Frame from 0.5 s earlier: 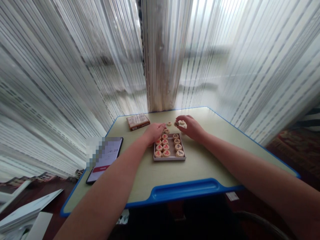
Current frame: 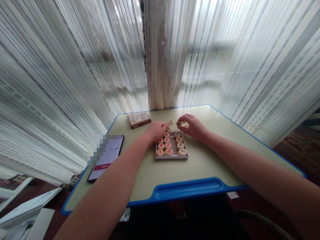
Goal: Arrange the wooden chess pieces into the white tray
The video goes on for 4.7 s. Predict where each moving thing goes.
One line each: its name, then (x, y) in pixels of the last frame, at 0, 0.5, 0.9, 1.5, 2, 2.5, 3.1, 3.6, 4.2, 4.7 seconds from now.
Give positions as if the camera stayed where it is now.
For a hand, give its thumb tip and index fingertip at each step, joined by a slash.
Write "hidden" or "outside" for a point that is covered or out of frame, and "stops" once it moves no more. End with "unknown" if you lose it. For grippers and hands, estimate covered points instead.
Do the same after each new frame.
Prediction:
left hand: (169, 124)/(167, 131) (170, 125)/(168, 131) (171, 126)/(169, 132) (170, 127)/(169, 131) (156, 126)/(163, 123) (153, 124)/(157, 124) (158, 124)/(160, 124) (160, 125)/(162, 127) stops
right hand: (179, 126)/(178, 123) (181, 122)/(178, 122) (180, 123)/(177, 123) (179, 125)/(176, 125) (179, 128)/(176, 127) (187, 125)/(182, 125) (193, 121)/(184, 119) (190, 122)/(184, 120) (182, 128)/(179, 126) (182, 129)/(180, 126)

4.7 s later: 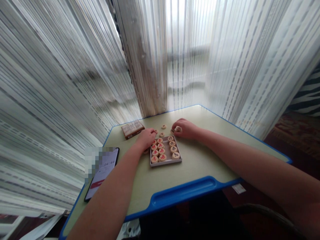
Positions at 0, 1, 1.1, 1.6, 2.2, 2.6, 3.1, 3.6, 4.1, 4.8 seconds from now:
round wooden chess piece: (173, 130) (166, 129) (167, 128) (166, 127) (166, 128) (168, 129) (169, 130) (167, 130) (169, 130) (166, 137)
left hand: (154, 133)/(156, 135) (168, 129)/(167, 129) (168, 129)/(167, 129) (168, 126)/(168, 127) (167, 126)/(167, 128) (168, 129)/(168, 130) (169, 134)/(171, 129) (166, 128)/(167, 133) (170, 133)/(169, 129) (168, 140)/(167, 136)
right hand: (174, 133)/(172, 130) (168, 131)/(167, 129) (168, 130)/(168, 129) (167, 127)/(169, 127) (167, 132)/(167, 129) (167, 128)/(173, 135) stops

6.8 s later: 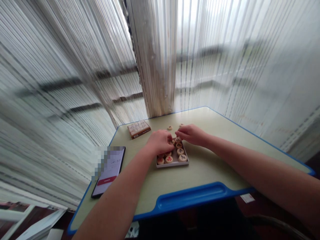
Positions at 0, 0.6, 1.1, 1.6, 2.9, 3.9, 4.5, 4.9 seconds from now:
left hand: (172, 145)/(171, 141) (172, 145)/(171, 143) (174, 143)/(171, 143) (175, 140)/(171, 142) (174, 144)/(171, 142) (174, 143)/(171, 141) (174, 142)/(172, 141) (168, 136)/(169, 137)

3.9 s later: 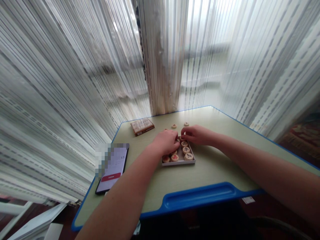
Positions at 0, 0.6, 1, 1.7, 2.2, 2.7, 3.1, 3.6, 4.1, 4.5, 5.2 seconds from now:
round wooden chess piece: hidden hidden hidden hidden (189, 130) (189, 130) (189, 130) (189, 130) (187, 131) (189, 129) (178, 136)
left hand: (179, 142)/(176, 140) (179, 141)/(177, 140) (173, 134)/(174, 135) (171, 123)/(175, 133) (165, 118)/(172, 129) (171, 122)/(172, 134) (171, 123)/(172, 134) (167, 121)/(169, 130) (169, 122)/(170, 132) stops
right hand: (182, 137)/(183, 138) (183, 136)/(182, 137) (184, 132)/(183, 134) (187, 134)/(184, 135) (193, 127)/(187, 125) (192, 129)/(188, 129) (191, 130)/(187, 129) (186, 131)/(185, 130) (186, 130)/(184, 131) (190, 128)/(188, 129) (179, 138)/(176, 134)

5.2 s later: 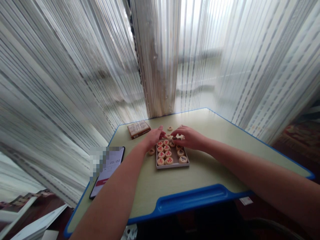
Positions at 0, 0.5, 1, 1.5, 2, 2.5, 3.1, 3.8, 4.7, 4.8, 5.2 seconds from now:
left hand: (164, 123)/(167, 135) (164, 123)/(167, 135) (165, 125)/(167, 136) (167, 129)/(166, 137) (168, 131)/(167, 139) (168, 129)/(168, 137) (167, 127)/(168, 138) (165, 126)/(168, 135) (162, 132)/(161, 135) (160, 133)/(160, 134) (159, 134)/(158, 134)
right hand: (174, 140)/(171, 136) (173, 144)/(169, 141) (174, 143)/(170, 143) (175, 141)/(170, 143) (175, 140)/(171, 141) (175, 139)/(171, 140) (179, 132)/(174, 134) (175, 132)/(169, 130) (178, 128)/(176, 131) (178, 129)/(176, 131) (175, 140)/(172, 143)

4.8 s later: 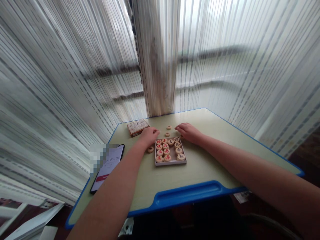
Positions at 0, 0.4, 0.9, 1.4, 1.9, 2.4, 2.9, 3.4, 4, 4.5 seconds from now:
round wooden chess piece: (170, 141) (171, 141) (171, 140) (172, 130) (173, 128) (173, 133) (173, 140) (172, 142) (172, 141) (172, 144)
left hand: (159, 131)/(159, 133) (159, 132)/(157, 133) (159, 131)/(158, 131) (175, 133)/(171, 128) (174, 131)/(171, 129) (170, 125)/(169, 129) (168, 124)/(167, 130) stops
right hand: (177, 128)/(175, 130) (173, 138)/(171, 142) (174, 139)/(171, 142) (174, 132)/(169, 129) (175, 131)/(171, 127) (174, 138)/(172, 134) (174, 144)/(171, 141) (174, 146)/(172, 143) (174, 144)/(171, 142) (173, 149)/(171, 146)

